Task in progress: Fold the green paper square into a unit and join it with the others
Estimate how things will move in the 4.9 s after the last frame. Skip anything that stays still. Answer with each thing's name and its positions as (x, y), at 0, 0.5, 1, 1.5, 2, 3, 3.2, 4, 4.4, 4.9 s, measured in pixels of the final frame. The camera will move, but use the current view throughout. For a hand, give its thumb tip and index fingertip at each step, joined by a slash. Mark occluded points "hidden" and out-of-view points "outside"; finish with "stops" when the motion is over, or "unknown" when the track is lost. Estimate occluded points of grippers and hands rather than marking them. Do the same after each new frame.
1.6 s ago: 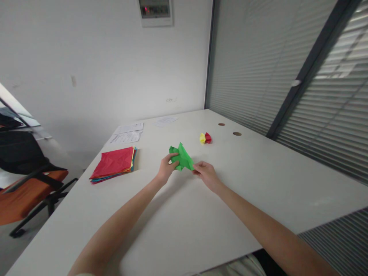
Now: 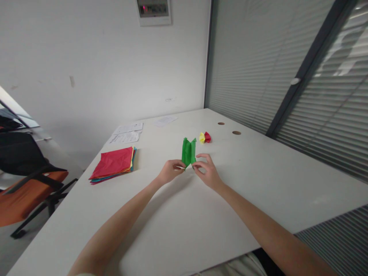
left hand: (185, 171)/(186, 169) (187, 170)/(186, 169) (186, 167)/(186, 161) (188, 165)/(185, 160) (190, 171)/(188, 160) (188, 167)/(186, 160) (188, 169)/(187, 161) (186, 165)/(185, 158) (182, 163)/(183, 156) (187, 170)/(188, 159)
right hand: (195, 167)/(192, 166) (196, 166)/(193, 165) (197, 165)/(193, 164) (198, 166)/(194, 164) (195, 167)/(194, 161) (193, 171)/(192, 158) (191, 173)/(190, 159) (199, 162)/(196, 161) (196, 168)/(189, 164) (195, 168)/(190, 167)

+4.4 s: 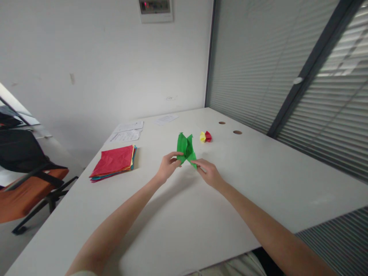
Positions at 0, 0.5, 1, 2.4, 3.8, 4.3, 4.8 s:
left hand: (182, 162)/(183, 155) (187, 170)/(188, 159) (184, 166)/(187, 156) (188, 169)/(190, 171) (186, 168)/(188, 159) (189, 170)/(191, 162) (191, 170)/(191, 163)

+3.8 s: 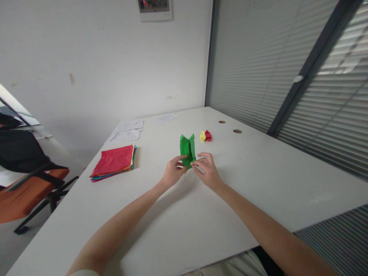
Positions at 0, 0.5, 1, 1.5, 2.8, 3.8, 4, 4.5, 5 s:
folded green paper: (188, 150) (188, 149) (189, 150) (190, 150) (191, 149) (187, 151) (183, 157) (190, 162) (189, 164)
left hand: (186, 168)/(188, 158) (189, 169)/(192, 161) (191, 169)/(191, 162) (190, 169)/(192, 162) (190, 169)/(190, 169) (189, 160)/(187, 162) (182, 154)/(180, 154) (192, 174)/(192, 163) (185, 163)/(188, 159)
right hand: (194, 166)/(191, 165) (195, 165)/(193, 164) (195, 166)/(193, 165) (194, 165)/(193, 164) (195, 166)/(191, 165) (197, 162)/(194, 161) (195, 167)/(192, 167) (195, 161)/(198, 153) (196, 162)/(199, 148)

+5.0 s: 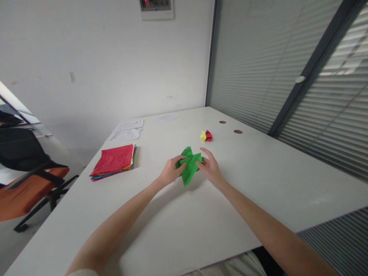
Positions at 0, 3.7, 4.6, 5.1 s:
folded green paper: (189, 164) (193, 171) stops

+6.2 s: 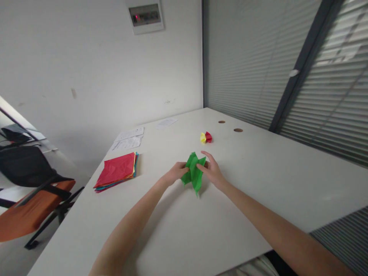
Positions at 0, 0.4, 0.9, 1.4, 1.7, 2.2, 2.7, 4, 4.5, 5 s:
folded green paper: (194, 171) (185, 160) (187, 158) (191, 156) (188, 155) (190, 155) (189, 156) (189, 151) (195, 150) (197, 154)
left hand: (193, 170)/(195, 170) (182, 164)/(181, 161) (184, 168)/(186, 157) (187, 171)/(187, 168) (188, 171)/(187, 170) (188, 171)/(187, 171) (188, 171)/(186, 170) (192, 169)/(191, 169) (192, 171)/(191, 166) (189, 165)/(187, 159)
right hand: (197, 164)/(200, 152) (196, 165)/(194, 154) (195, 172)/(190, 164) (196, 170)/(195, 165) (196, 171)/(191, 168) (200, 168)/(196, 170) (200, 167)/(193, 169) (194, 165)/(191, 165) (193, 163)/(194, 165) (193, 166)/(194, 167)

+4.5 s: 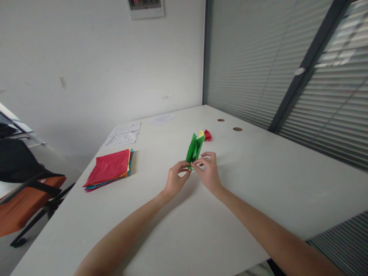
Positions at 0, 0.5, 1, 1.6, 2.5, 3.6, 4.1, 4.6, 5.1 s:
folded green paper: (194, 149) (196, 153) (193, 155) (192, 159) (190, 159) (185, 153) stops
left hand: (190, 171)/(189, 166) (188, 164)/(186, 158) (185, 161)/(183, 157) (185, 170)/(188, 163) (188, 168)/(185, 162) (186, 163)/(185, 159) (184, 161)/(183, 158) (183, 159)/(180, 156) (188, 165)/(186, 163)
right hand: (192, 163)/(193, 165) (192, 166)/(193, 167) (193, 171)/(188, 172) (194, 170)/(190, 171) (196, 167)/(191, 165) (193, 169)/(191, 171) (192, 171)/(190, 171) (201, 165)/(192, 163) (196, 168)/(191, 166)

